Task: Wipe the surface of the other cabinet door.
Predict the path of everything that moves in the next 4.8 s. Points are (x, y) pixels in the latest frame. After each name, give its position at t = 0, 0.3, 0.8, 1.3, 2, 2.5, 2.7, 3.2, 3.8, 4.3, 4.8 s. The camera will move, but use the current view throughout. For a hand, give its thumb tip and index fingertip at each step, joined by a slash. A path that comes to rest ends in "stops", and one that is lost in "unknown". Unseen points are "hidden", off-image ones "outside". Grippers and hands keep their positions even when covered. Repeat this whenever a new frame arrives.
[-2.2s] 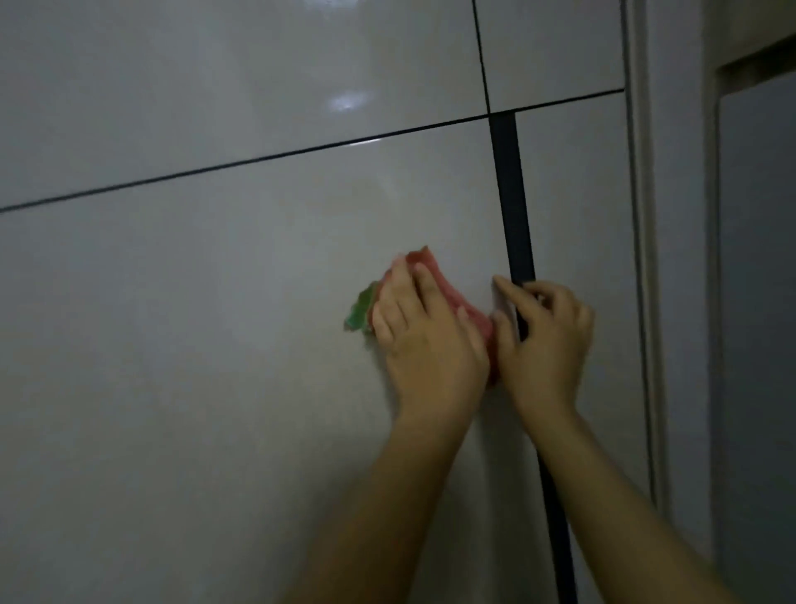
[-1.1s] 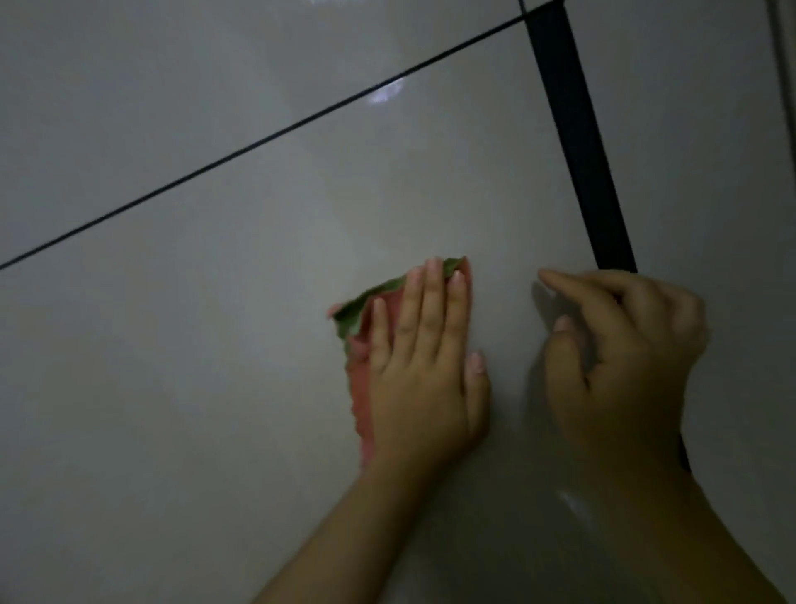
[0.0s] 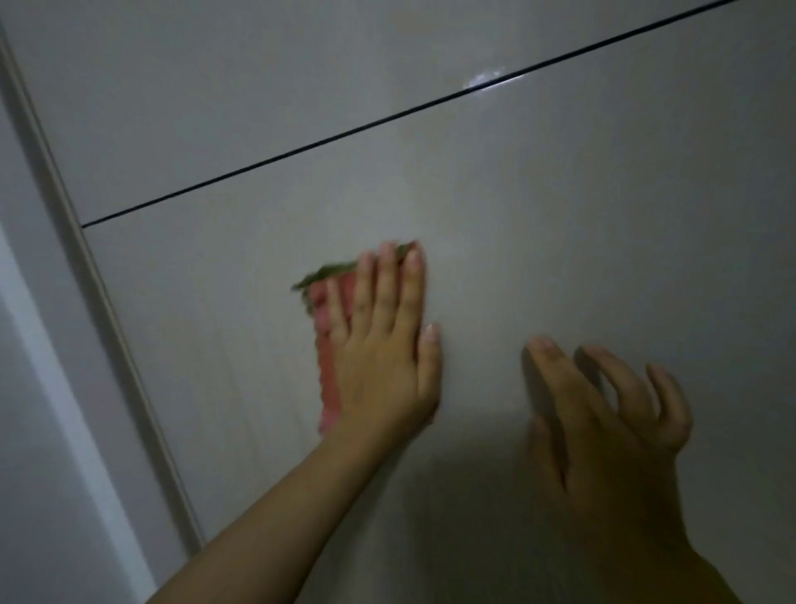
pink and green cleaning cloth: (367, 334) (297, 365) (243, 413) (199, 429) (189, 415) (191, 450) (211, 476) (327, 433) (400, 449) (503, 448) (584, 445)
left hand: (428, 317)/(404, 248) (336, 332)/(293, 279) (275, 378)/(229, 335) (226, 389)/(174, 354) (228, 387)/(195, 337) (226, 422)/(190, 376) (246, 449)/(206, 407) (385, 408)/(349, 354) (461, 433)/(433, 371) (580, 438)/(555, 371) (665, 444)/(646, 369)
right hand: (548, 417)/(546, 340) (514, 431)/(521, 346) (412, 442)/(405, 367) (375, 421)/(370, 369) (374, 426)/(367, 370) (375, 431)/(370, 371) (363, 457)/(361, 394) (453, 466)/(452, 400) (559, 461)/(532, 404) (655, 465)/(623, 411) outside/(766, 421)

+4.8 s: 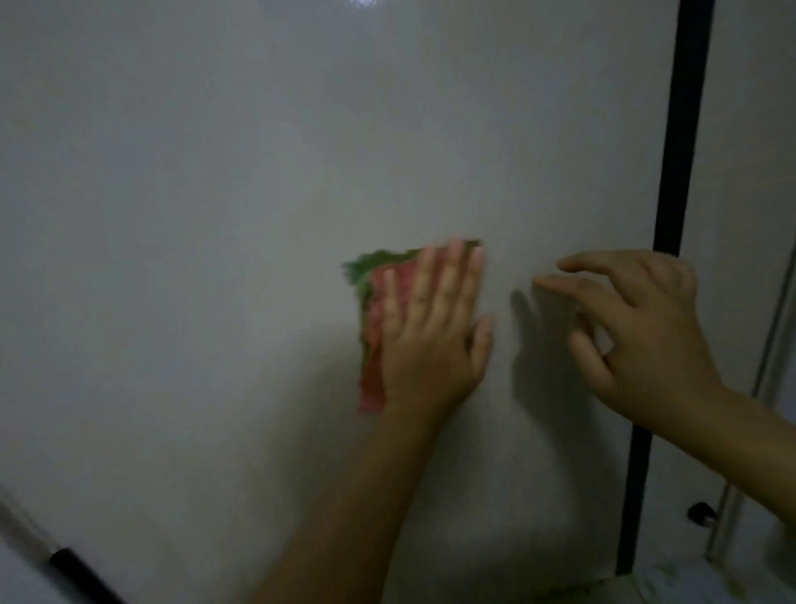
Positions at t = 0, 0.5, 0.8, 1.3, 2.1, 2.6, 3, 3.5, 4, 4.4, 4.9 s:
pink and green cleaning cloth: (414, 320) (417, 326) (492, 319) (537, 320) (669, 145) (692, 186) (669, 348) (669, 343) (689, 346) (720, 214) (677, 348)
left hand: (477, 311)/(463, 245) (477, 312)/(472, 252) (553, 321)/(567, 263) (598, 325)/(615, 268) (740, 162)/(778, 89) (766, 207)/outside (706, 382)/(731, 339) (731, 386)/(743, 344) (742, 391)/(764, 346) (787, 255)/outside (733, 392)/(750, 338)
right hand: (573, 315)/(541, 277) (629, 332)/(602, 272) (678, 329)/(664, 280) (696, 340)/(678, 275) (765, 339)/(747, 297) outside outside (787, 394)/outside (782, 400)/(794, 343) (777, 394)/outside (756, 399)/(784, 352)

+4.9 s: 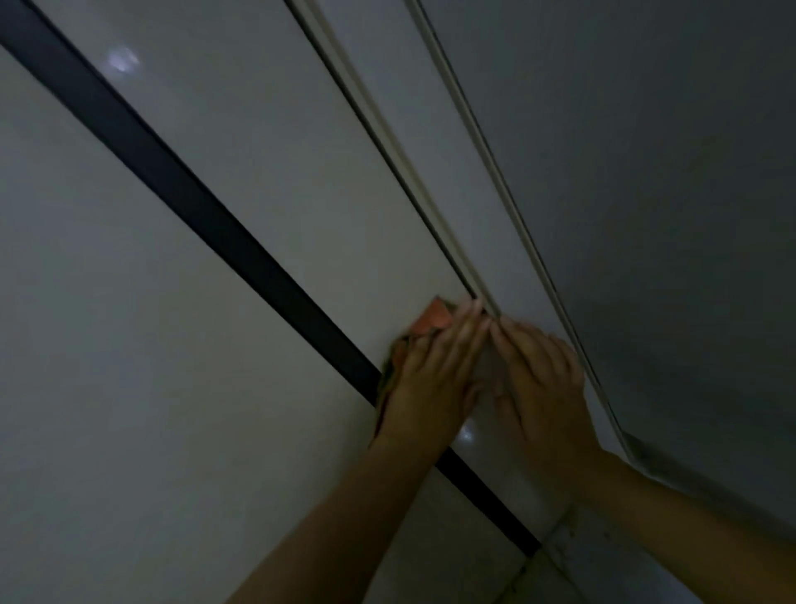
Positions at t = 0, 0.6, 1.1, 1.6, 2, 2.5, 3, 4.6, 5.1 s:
pink and green cleaning cloth: (423, 359) (466, 410) (482, 403) (477, 436) (492, 483) (508, 473) (516, 470) (471, 552) (415, 515)
left hand: (483, 376)/(474, 316) (509, 442)/(516, 393) (528, 439)/(536, 387) (508, 456)/(540, 402) (512, 513)/(548, 455) (541, 495)/(567, 448) (543, 498)/(575, 441) (501, 586)/(541, 562) (451, 516)/(456, 462)
right hand: (498, 376)/(496, 321) (531, 374)/(515, 317) (564, 406)/(541, 350) (561, 409)/(538, 349) (558, 413)/(537, 353) (564, 413)/(539, 352) (575, 421)/(542, 355) (597, 467)/(560, 399) (539, 527)/(504, 459)

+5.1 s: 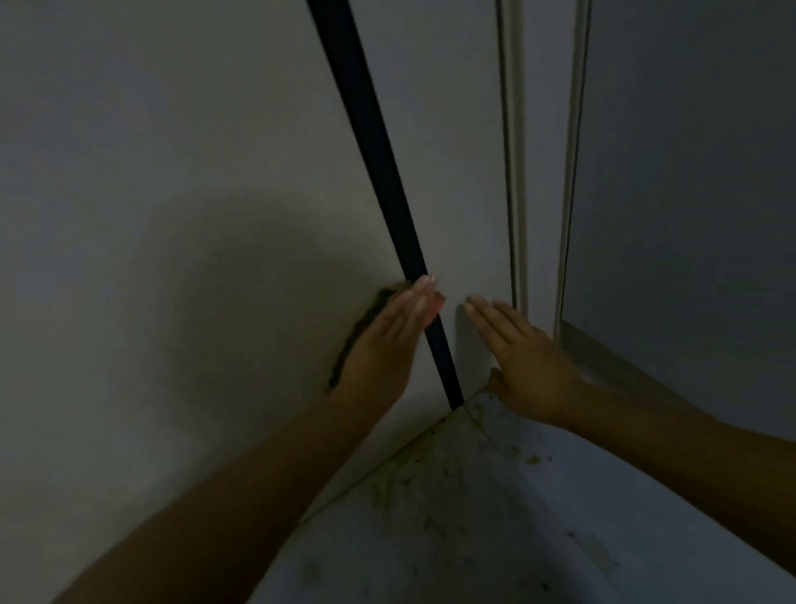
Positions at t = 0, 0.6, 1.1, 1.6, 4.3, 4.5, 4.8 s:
pink and green cleaning cloth: (383, 334) (369, 333) (222, 261) (119, 338) hidden hidden (280, 482)
left hand: (416, 341)/(435, 291) (417, 342)/(435, 297) (289, 255)/(274, 174) (193, 325)/(178, 255) unknown
right hand: (486, 365)/(478, 299) (491, 340)/(458, 268) (430, 334)/(400, 265) (407, 348)/(359, 277) (426, 359)/(394, 331) (425, 363)/(393, 330) (414, 394)/(364, 366)

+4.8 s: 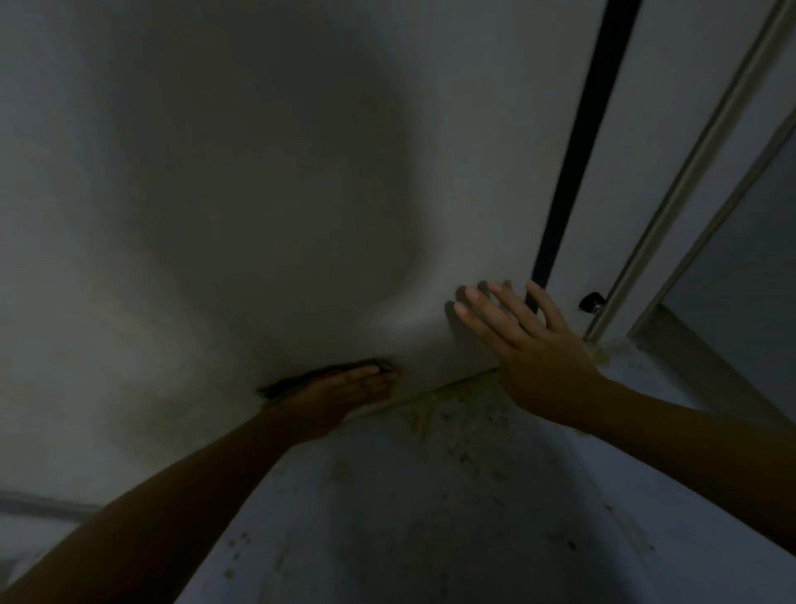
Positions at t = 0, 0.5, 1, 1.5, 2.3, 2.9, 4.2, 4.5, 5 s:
pink and green cleaning cloth: (330, 384) (204, 304) (238, 342) (193, 329) outside outside outside outside outside
left hand: (354, 400)/(394, 379) (269, 314)/(285, 258) (285, 347)/(306, 303) (254, 322)/(245, 269) outside outside outside outside outside
right hand: (507, 335)/(465, 292) (422, 316)/(373, 250) (394, 318)/(348, 251) (345, 328)/(288, 259) (173, 253)/outside outside outside outside outside

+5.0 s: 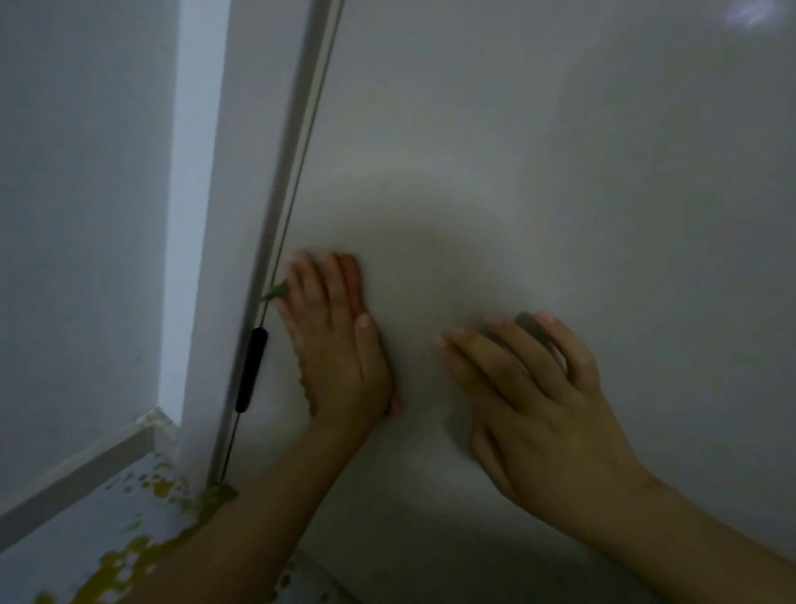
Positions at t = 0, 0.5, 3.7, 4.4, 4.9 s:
pink and green cleaning cloth: (333, 330) (326, 321) (403, 578) (451, 547) (419, 565)
left hand: (357, 304)/(320, 254) (283, 328)/(246, 290) (223, 420)/(191, 382) (305, 482)/(274, 440) (303, 482)/(280, 438)
right hand: (480, 398)/(450, 329) (296, 351)/(292, 283) (414, 602)/(361, 593) (439, 571)/(403, 524) outside/(357, 579)

